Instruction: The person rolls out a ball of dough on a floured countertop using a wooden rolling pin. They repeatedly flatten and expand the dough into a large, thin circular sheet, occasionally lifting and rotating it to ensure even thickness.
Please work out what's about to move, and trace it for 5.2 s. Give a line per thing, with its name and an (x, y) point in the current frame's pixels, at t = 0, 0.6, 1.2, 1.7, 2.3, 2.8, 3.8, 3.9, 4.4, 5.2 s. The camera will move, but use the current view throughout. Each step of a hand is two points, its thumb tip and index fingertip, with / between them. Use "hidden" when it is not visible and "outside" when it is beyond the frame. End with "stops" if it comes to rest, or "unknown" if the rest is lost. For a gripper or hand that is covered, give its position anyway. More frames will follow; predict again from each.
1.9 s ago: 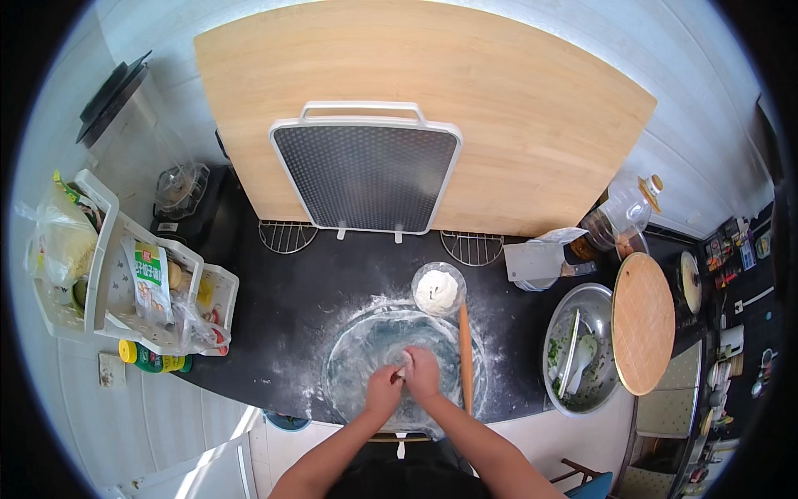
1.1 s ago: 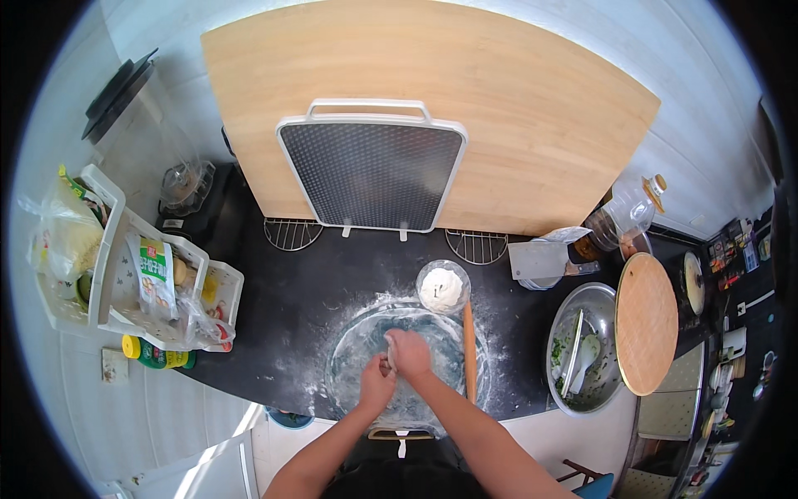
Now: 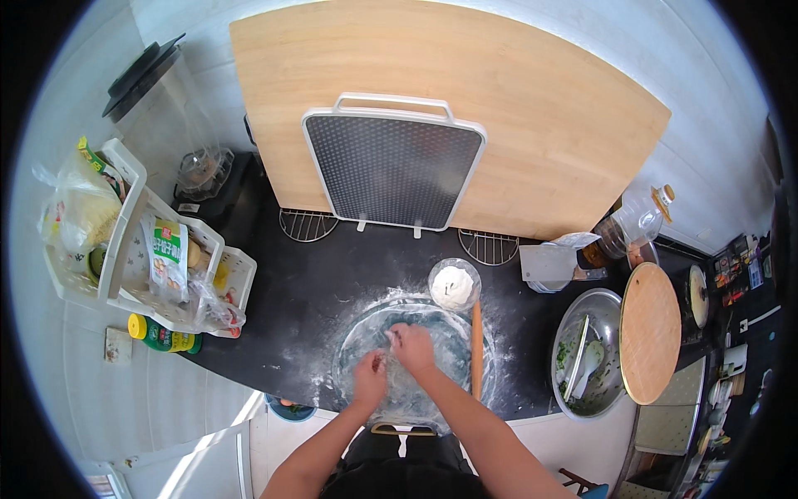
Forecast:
white dough: (394, 342) (391, 362) (395, 370) (398, 371) (412, 373) (412, 367) (413, 359) stops
wooden rolling pin: (476, 353) (476, 353) (476, 353) (476, 353) (472, 352) (494, 349) (400, 369) (403, 351) (405, 363) (407, 362)
small clear bowl of flour: (454, 284) (454, 284) (454, 284) (454, 284) (454, 284) (454, 284) (454, 284) (454, 284) (454, 284) (451, 266)
left hand: (384, 363)/(384, 353) (357, 370)/(359, 363) (369, 366)/(369, 353) (380, 362)/(373, 344) (434, 376)/(431, 344) (432, 372)/(429, 341) (394, 359)/(383, 331) (394, 330)/(380, 304) (393, 348)/(379, 321) (404, 355)/(393, 333)
right hand: (392, 338)/(396, 331) (390, 361)/(386, 346) (386, 371)/(385, 345) (392, 365)/(403, 333) (466, 380)/(479, 365) (489, 390)/(502, 377) (430, 380)/(438, 357) (434, 350)/(444, 330) (433, 363)/(440, 343) (462, 285)/(457, 284)

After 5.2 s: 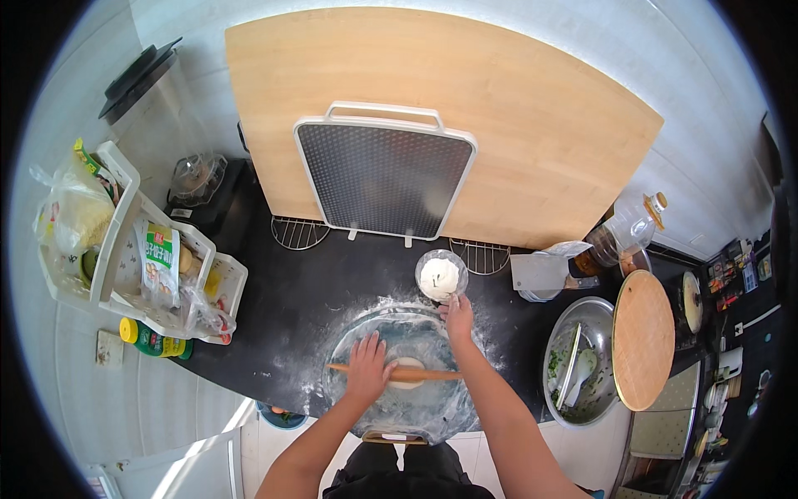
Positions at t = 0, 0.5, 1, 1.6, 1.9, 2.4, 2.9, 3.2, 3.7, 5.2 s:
white dough: (405, 373) (405, 373) (403, 385) (401, 372) (376, 387) (410, 372) (398, 378) stops
wooden rolling pin: (398, 372) (399, 369) (400, 390) (399, 389) (388, 406) (375, 400) (395, 396) (401, 364) (400, 373) (395, 398)
left hand: (394, 365)/(383, 343) (378, 348)/(368, 324) (383, 397)/(375, 371) (381, 401)/(376, 380) (366, 410)/(372, 399) (355, 408)/(359, 395) (374, 405)/(375, 387) (385, 348)/(375, 318) (379, 355)/(366, 324) (365, 400)/(353, 372)
right hand: (452, 295)/(448, 293) (417, 355)/(424, 335) (413, 397)/(425, 369) (409, 393)/(422, 364) (385, 389)/(382, 379) (420, 388)/(417, 376) (418, 394)/(423, 369) (432, 350)/(445, 327) (431, 361)/(445, 336) (431, 401)/(445, 376)

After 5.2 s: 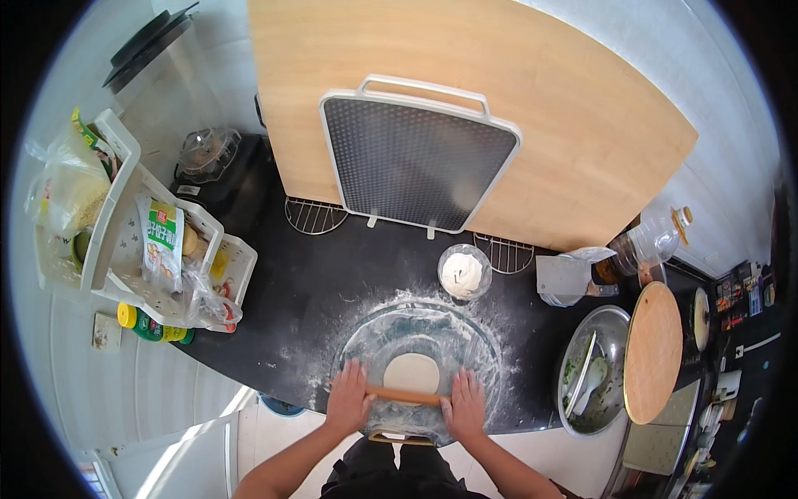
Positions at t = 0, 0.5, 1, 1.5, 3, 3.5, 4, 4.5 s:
white dough: (411, 378) (411, 378) (411, 378) (411, 378) (502, 356) (394, 364) (410, 402) (426, 375)
wooden rolling pin: (405, 395) (406, 393) (409, 361) (405, 340) (381, 402) (369, 426) (381, 420) (412, 368)
left hand: (373, 396)/(362, 366) (376, 388)/(356, 357) (383, 339)/(363, 309) (383, 304)/(366, 277) (357, 409)/(362, 394) (351, 430)/(357, 418) (361, 426)/(369, 413) (395, 345)/(385, 313)
right hand: (441, 401)/(457, 375) (439, 402)/(458, 378) (454, 352)/(475, 331) (458, 327)/(481, 309) (478, 352)/(485, 347) (406, 386)/(396, 380) (406, 397)/(406, 368) (441, 352)/(462, 327)

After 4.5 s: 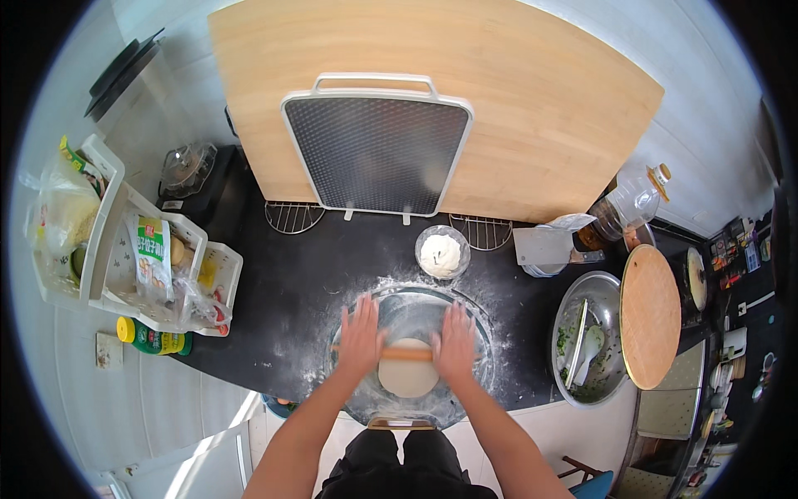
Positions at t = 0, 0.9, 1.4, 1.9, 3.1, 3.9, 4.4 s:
wooden rolling pin: (405, 353) (411, 379) (414, 354) (412, 324) (405, 342) (415, 387) (411, 382)
left hand: (386, 333)/(373, 302) (384, 376)/(367, 345) (384, 342)/(360, 314) (380, 286)/(356, 262) (366, 314)/(345, 291) (378, 387)/(357, 362) (372, 380)/(353, 353)
right hand: (433, 335)/(450, 308) (442, 381)/(459, 354) (450, 347)/(468, 322) (456, 306)/(477, 285) (441, 330)/(460, 305) (451, 393)/(466, 365) (444, 389)/(458, 361)

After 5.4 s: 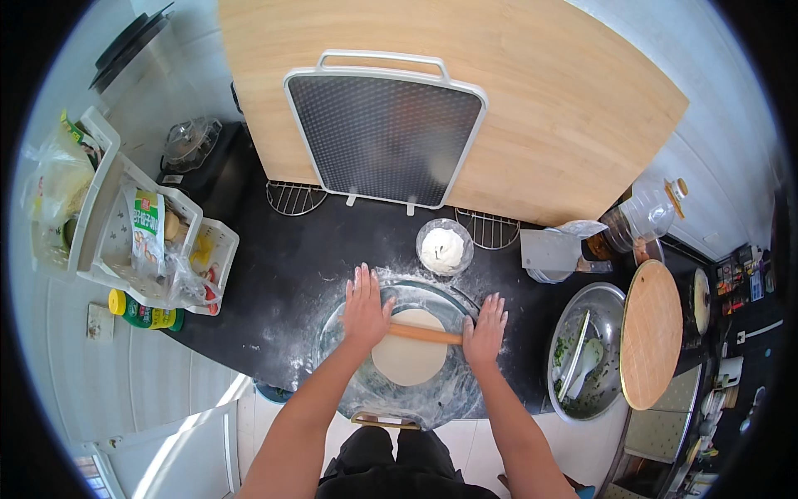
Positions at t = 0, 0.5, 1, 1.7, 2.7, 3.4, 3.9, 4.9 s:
wooden rolling pin: (419, 333) (398, 331) (409, 328) (421, 321) (384, 374) (379, 385) (373, 406) (405, 309)
left hand: (389, 304)/(372, 275) (361, 302)/(341, 274) (376, 298)/(362, 266) (400, 284)/(379, 256) (355, 385)/(358, 368) (345, 392)/(348, 377) (339, 402)/(347, 391) (372, 270)/(356, 245)
right hand: (469, 319)/(490, 298) (441, 317)/(467, 293) (455, 315)/(478, 292) (476, 307)/(494, 286) (451, 347)/(454, 329) (428, 293)/(425, 289) (394, 393)/(384, 365) (461, 294)/(471, 280)

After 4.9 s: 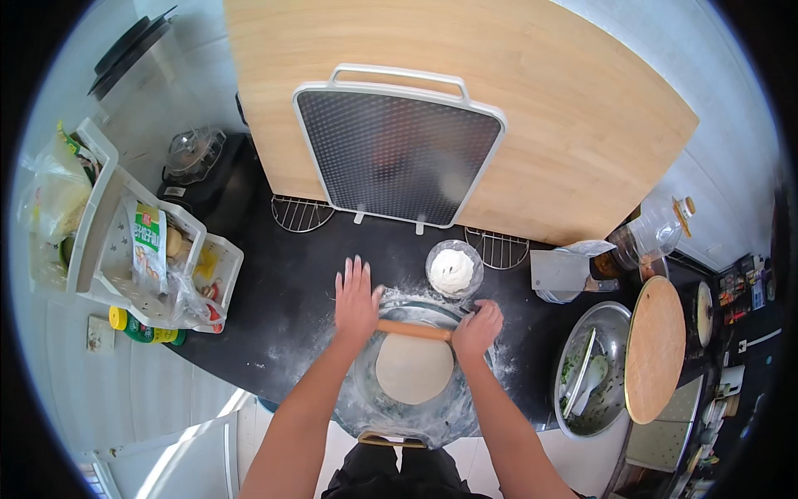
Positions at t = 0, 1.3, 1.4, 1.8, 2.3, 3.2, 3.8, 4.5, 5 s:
wooden rolling pin: (414, 329) (411, 377) (404, 407) (415, 379) (416, 374) (417, 362) (424, 374) (414, 359) (392, 359)
left hand: (381, 290)/(364, 264) (377, 357)/(361, 327) (368, 406)/(356, 375) (389, 359)/(373, 326) (391, 354)/(377, 321) (385, 345)/(376, 312) (391, 370)/(379, 336) (378, 334)/(353, 309) (350, 338)/(323, 315)
right hand: (470, 314)/(480, 300) (454, 374)/(471, 350) (446, 416)/(462, 392) (461, 370)/(482, 349) (462, 365)/(485, 346) (455, 360)/(471, 336) (465, 376)/(481, 349) (452, 349)/(466, 322) (420, 342)/(423, 314)

